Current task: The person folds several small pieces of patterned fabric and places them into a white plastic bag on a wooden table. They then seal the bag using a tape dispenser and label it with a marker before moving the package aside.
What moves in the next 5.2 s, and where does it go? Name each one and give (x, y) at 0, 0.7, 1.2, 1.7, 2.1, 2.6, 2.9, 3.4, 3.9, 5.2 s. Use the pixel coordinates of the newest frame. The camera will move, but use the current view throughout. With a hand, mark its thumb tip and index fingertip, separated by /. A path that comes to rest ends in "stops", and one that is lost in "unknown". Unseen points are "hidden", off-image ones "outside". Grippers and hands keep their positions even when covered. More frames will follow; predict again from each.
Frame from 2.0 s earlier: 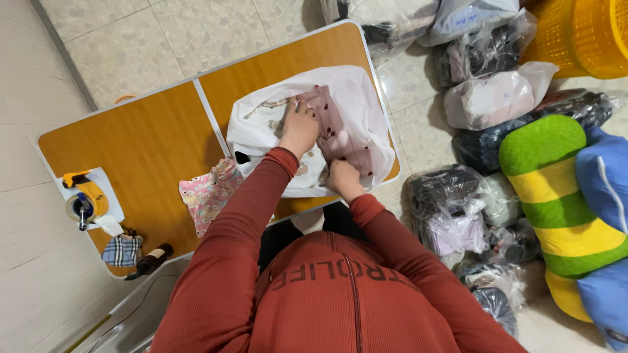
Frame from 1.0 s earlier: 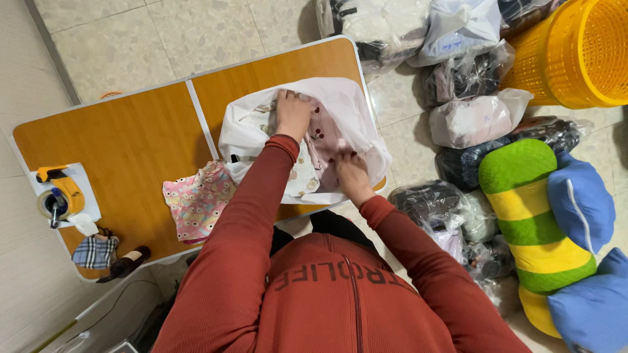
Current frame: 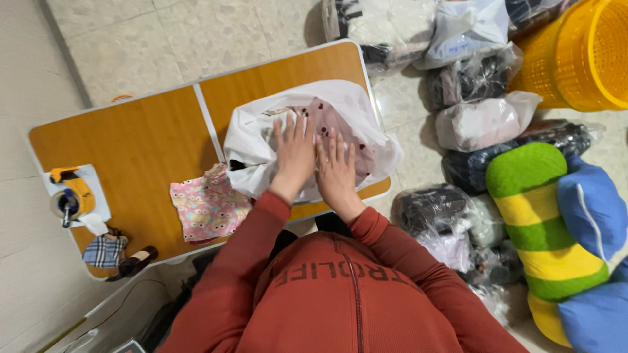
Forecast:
white plastic bag: (310, 139) (307, 138) (299, 145) (298, 152) (287, 165) (269, 186) stops
pink cartoon-print fabric: (209, 206) (209, 206) (209, 206) (209, 206) (209, 206) (209, 206) (209, 206) (209, 206) (209, 206) (195, 223)
left hand: (316, 138)/(309, 115) (260, 191)/(242, 171) (215, 223)/(213, 208) (223, 236)/(213, 219) (182, 245)/(165, 225) (154, 266)/(128, 249) (154, 268)/(137, 252) (177, 269)/(166, 257) (182, 262)/(183, 244) (148, 263)/(145, 251)
right hand: (319, 168)/(320, 137) (293, 200)/(282, 180) (285, 229)/(279, 228) (250, 237)/(253, 196) (187, 258)/(169, 230) (181, 273)/(170, 251) (194, 274)/(186, 249) (214, 279)/(211, 259) (228, 263)/(218, 246) (204, 250)/(199, 244)

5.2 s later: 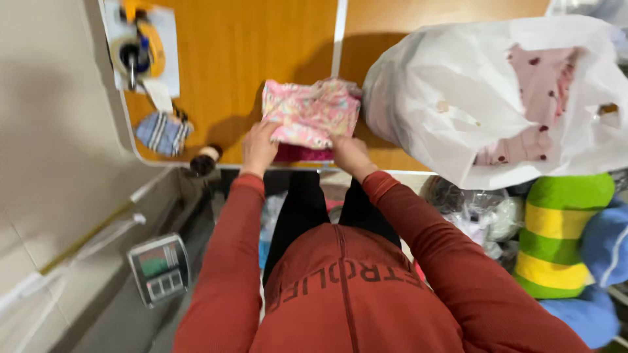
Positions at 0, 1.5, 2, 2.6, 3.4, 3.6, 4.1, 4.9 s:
white plastic bag: (491, 102) (491, 102) (490, 52) (511, 50) (525, 51) (490, 56) (508, 64) (509, 73)
pink cartoon-print fabric: (310, 114) (577, 50) (579, 58) (500, 66) (537, 57) (525, 54) (517, 59) (478, 75)
left hand: (277, 140)/(281, 124) (613, 69)/outside outside (558, 28)/(572, 11) (558, 66)/(584, 22) (515, 126)/(521, 100) (505, 159)/(487, 156) (487, 118)/(497, 81)
right hand: (337, 148)/(331, 139) outside outside outside outside (588, 109)/(575, 101) (541, 109)/(538, 92) (493, 56)/(492, 36)

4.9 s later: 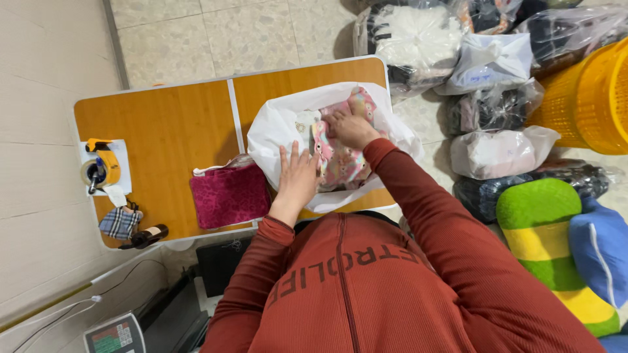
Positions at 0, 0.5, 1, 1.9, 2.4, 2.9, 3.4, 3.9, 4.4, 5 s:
white plastic bag: (329, 145) (332, 149) (332, 149) (332, 149) (332, 149) (332, 149) (326, 149) (326, 142) (321, 162) (321, 162)
pink cartoon-print fabric: (343, 145) (349, 143) (357, 138) (356, 135) (360, 134) (355, 138) (360, 147) (364, 146) (346, 166) (346, 166)
left hand: (321, 179)/(316, 153) (352, 180)/(347, 159) (360, 180)/(342, 153) (365, 185)/(368, 160) (359, 187)/(362, 165) (362, 194)/(369, 184) (380, 172)/(392, 154) (373, 156)/(374, 121) (299, 180)/(293, 157) (251, 176)/(240, 157)
right hand: (334, 133)/(329, 120) (343, 122)/(338, 111) (332, 143)/(340, 109) (334, 147)/(336, 119) (330, 134)/(335, 115) (373, 157)/(357, 135) (424, 132)/(430, 136) (410, 132)/(413, 132) (336, 189)/(332, 160) (310, 194)/(308, 166)

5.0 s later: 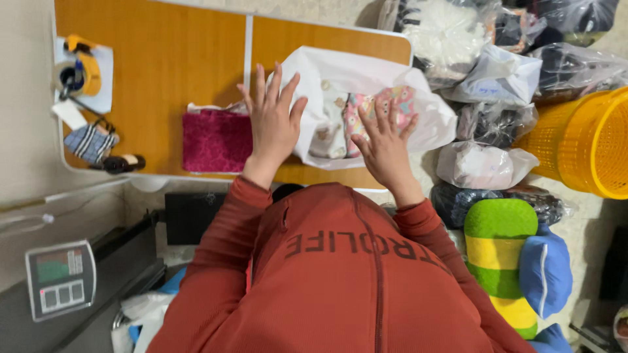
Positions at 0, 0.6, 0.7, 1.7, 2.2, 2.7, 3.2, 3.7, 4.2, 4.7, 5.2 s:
magenta velvet fabric: (218, 141) (218, 141) (218, 141) (218, 141) (218, 141) (218, 141) (218, 141) (233, 156) (219, 142) (192, 137) (259, 107)
left hand: (304, 100)/(297, 78) (238, 117)/(232, 101) (235, 124)/(230, 107) (263, 211)/(242, 195) (250, 217)/(224, 197) (216, 199)/(204, 180) (209, 195)/(209, 171) (200, 184)/(208, 165) (180, 157)/(181, 146) (129, 132)/(129, 126) (221, 79)/(233, 65)
right hand: (353, 139)/(360, 109) (354, 167)/(356, 171) (350, 169)/(357, 172) (342, 200)/(343, 172) (287, 219)/(277, 201) (258, 194)/(258, 187) (251, 180)/(241, 168) (247, 179)/(251, 172) (239, 150)/(228, 142) (202, 124)/(209, 122) (345, 112)/(341, 87)

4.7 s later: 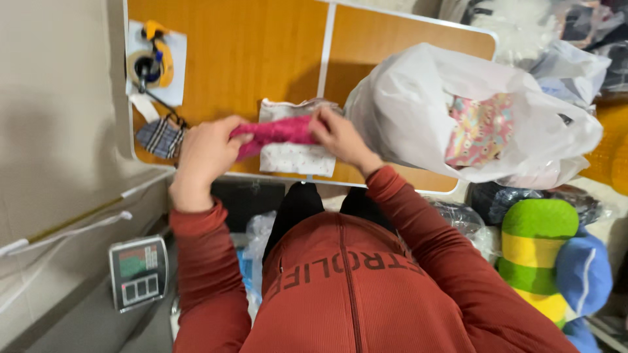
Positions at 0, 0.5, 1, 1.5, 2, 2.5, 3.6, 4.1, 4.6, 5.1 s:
white plastic bag: (466, 116) (466, 116) (466, 116) (466, 116) (466, 116) (470, 92) (509, 86) (485, 107) (495, 102) (471, 100)
magenta velvet fabric: (277, 133) (443, 113) (581, 75) (504, 84) (492, 95) (518, 108) (510, 93) (484, 110) (503, 102) (478, 118)
left hand: (249, 135)/(246, 127) (425, 95)/(433, 79) (594, 20)/(599, 12) (457, 67)/(470, 68) (496, 70)/(497, 33) (490, 105)/(515, 96) (489, 129)/(521, 103) (484, 146)/(494, 123) (473, 154)/(484, 132) (416, 114)/(408, 101)
right hand: (312, 126)/(316, 123) (503, 126)/(515, 101) (613, 101)/outside (482, 142)/(488, 118) (452, 147)/(448, 139) (539, 91)/(567, 81) (572, 123)/(574, 95) (535, 182)/(541, 177) (533, 151)/(535, 125) (436, 135)/(435, 115)

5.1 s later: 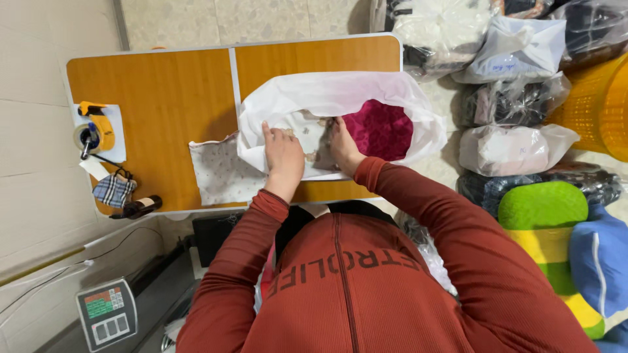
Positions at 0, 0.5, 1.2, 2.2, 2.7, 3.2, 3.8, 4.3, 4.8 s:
white plastic bag: (339, 124) (327, 131) stops
magenta velvet fabric: (375, 131) (366, 131) (361, 128) stops
white fabric with small floral print: (226, 172) (226, 172) (226, 172) (226, 172) (226, 172) (226, 172) (232, 186) (232, 204) (193, 200)
left hand: (295, 147)/(286, 137) (295, 132)/(280, 118) (287, 146)/(266, 120) (223, 202)/(193, 184) (224, 218)/(212, 204) (218, 217)/(209, 202) (188, 165)/(186, 145) (197, 195)/(193, 186) (152, 212)/(151, 204)
right hand: (342, 155)/(338, 136) (342, 138)/(335, 127) (327, 145)/(333, 109) (280, 206)/(279, 169) (237, 216)/(229, 192) (229, 166)/(249, 140) (233, 167)/(238, 159) (235, 181)/(232, 173) (206, 204)/(202, 191)

